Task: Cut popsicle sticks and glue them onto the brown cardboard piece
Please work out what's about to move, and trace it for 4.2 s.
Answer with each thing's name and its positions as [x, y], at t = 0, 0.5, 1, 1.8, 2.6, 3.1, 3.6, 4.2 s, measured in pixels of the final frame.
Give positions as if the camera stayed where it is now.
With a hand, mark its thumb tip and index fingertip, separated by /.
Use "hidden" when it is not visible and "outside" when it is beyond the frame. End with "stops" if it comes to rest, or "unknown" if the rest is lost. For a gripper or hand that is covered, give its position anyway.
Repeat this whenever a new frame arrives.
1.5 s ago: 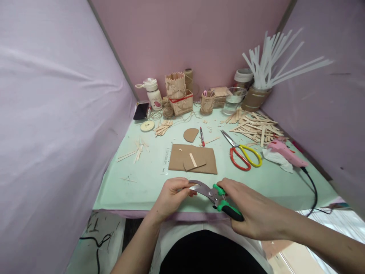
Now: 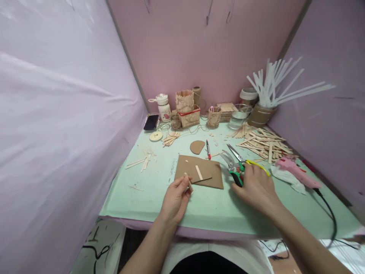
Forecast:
green and black pruning shears: [235, 171] [232, 171] [232, 171] [232, 171] [232, 171] [232, 171] [232, 173] [226, 190]
short popsicle stick piece: [189, 183] [189, 181] [193, 181] [206, 187] [205, 182] [207, 190] [194, 184] [192, 184]
left hand: [189, 176]/[190, 179] [188, 175]/[188, 177] [193, 179]/[194, 179] [203, 185]/[206, 186] [202, 185]/[204, 177] [207, 194]/[212, 197] [196, 185]/[197, 186] [196, 185]/[196, 185]
right hand: [235, 180]/[240, 169] [217, 180]/[220, 169] [200, 184]/[199, 188] [206, 186]/[210, 192] [209, 182]/[210, 187] [210, 192]/[211, 197] [229, 192]/[237, 165] [230, 205]/[218, 181]

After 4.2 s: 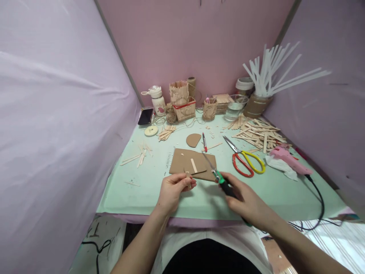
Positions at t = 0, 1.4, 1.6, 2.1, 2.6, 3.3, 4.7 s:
green and black pruning shears: [222, 181] [207, 196] [214, 184] [209, 193] [209, 197] [215, 190] hidden
left hand: [192, 177]/[192, 178] [192, 184]/[197, 185] [192, 180]/[196, 182] [192, 182]/[196, 180] [195, 184]/[199, 185] [192, 183]/[197, 186] [189, 183]/[198, 183]
right hand: [226, 195]/[214, 173] [216, 213]/[204, 198] [220, 201]/[209, 185] [218, 211]/[201, 185] [216, 216]/[207, 203] [222, 208]/[210, 192] unknown

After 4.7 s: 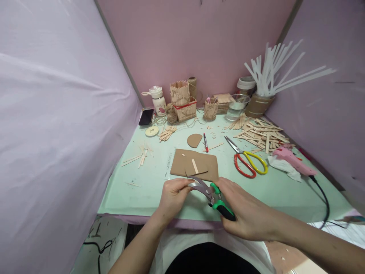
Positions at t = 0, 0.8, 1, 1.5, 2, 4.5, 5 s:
green and black pruning shears: hidden [217, 202] [218, 204] [222, 178] [231, 160] [230, 166] [230, 166]
short popsicle stick piece: [192, 184] [193, 191] [192, 193] [192, 184] [184, 177] [181, 189] [181, 188]
left hand: [190, 184]/[199, 184] [193, 189]/[200, 190] [193, 192]/[199, 194] [193, 187]/[195, 188] [187, 178]/[188, 181] [183, 185]/[184, 188] [183, 185]/[184, 187]

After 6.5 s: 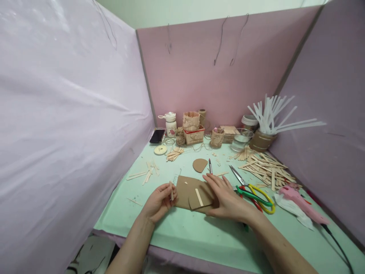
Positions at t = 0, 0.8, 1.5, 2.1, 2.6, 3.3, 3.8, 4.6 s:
short popsicle stick piece: [172, 192] [194, 187] [195, 184] [198, 178] [197, 172] [198, 174] stops
left hand: [175, 185]/[175, 189] [198, 186]/[199, 188] [197, 182]/[198, 185] [201, 182]/[200, 179] [194, 174]/[197, 174] [193, 173]/[196, 172] [193, 173]/[197, 172] [196, 175]/[200, 174]
right hand: [208, 209]/[201, 176] [198, 179]/[197, 184] [201, 176]/[195, 176] [202, 172]/[202, 176] [200, 176]/[199, 171] [201, 175]/[200, 172] [200, 175]/[200, 172] [201, 177]/[200, 177]

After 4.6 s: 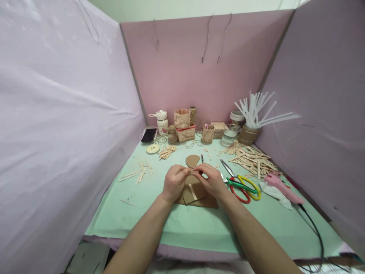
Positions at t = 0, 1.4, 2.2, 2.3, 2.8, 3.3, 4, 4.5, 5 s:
green and black pruning shears: [229, 182] [229, 182] [229, 182] [229, 182] [229, 182] [225, 184] [217, 196] [208, 205] [206, 206]
short popsicle stick piece: [191, 171] [192, 180] [193, 176] [193, 176] [192, 175] [189, 172] [185, 187] [185, 195] [183, 197]
left hand: [188, 171]/[192, 170] [195, 182]/[191, 191] [194, 177]/[196, 180] [194, 177]/[197, 177] [192, 175]/[195, 177] [190, 171]/[192, 173] [187, 188]/[188, 192] [186, 194]/[189, 200] [184, 196]/[189, 200]
right hand: [193, 172]/[192, 173] [192, 181]/[191, 182] [196, 174]/[196, 177] [197, 174]/[196, 177] [202, 174]/[201, 166] [224, 197]/[232, 179] [229, 217]/[209, 195] [222, 217]/[205, 192] [219, 218]/[204, 195]

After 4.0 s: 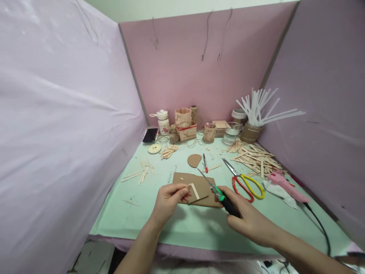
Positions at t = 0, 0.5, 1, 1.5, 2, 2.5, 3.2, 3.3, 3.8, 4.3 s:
green and black pruning shears: [220, 196] [210, 205] [209, 206] [209, 206] [211, 207] [212, 202] [210, 207] stops
short popsicle stick piece: [188, 187] [187, 195] [186, 197] [186, 198] [187, 199] [190, 193] [187, 197] stops
left hand: [189, 188]/[190, 192] [188, 194]/[191, 200] [187, 196]/[192, 200] [187, 197]/[192, 200] [188, 200]/[192, 205] [188, 195]/[191, 202] [189, 196]/[192, 201] [189, 196]/[193, 200] [189, 197]/[192, 201] [189, 198]/[192, 203]
right hand: [232, 217]/[212, 195] [225, 217]/[208, 192] [222, 218]/[206, 195] [225, 222]/[206, 199] [228, 222]/[210, 206] [225, 218]/[208, 194] [225, 222]/[207, 200] stops

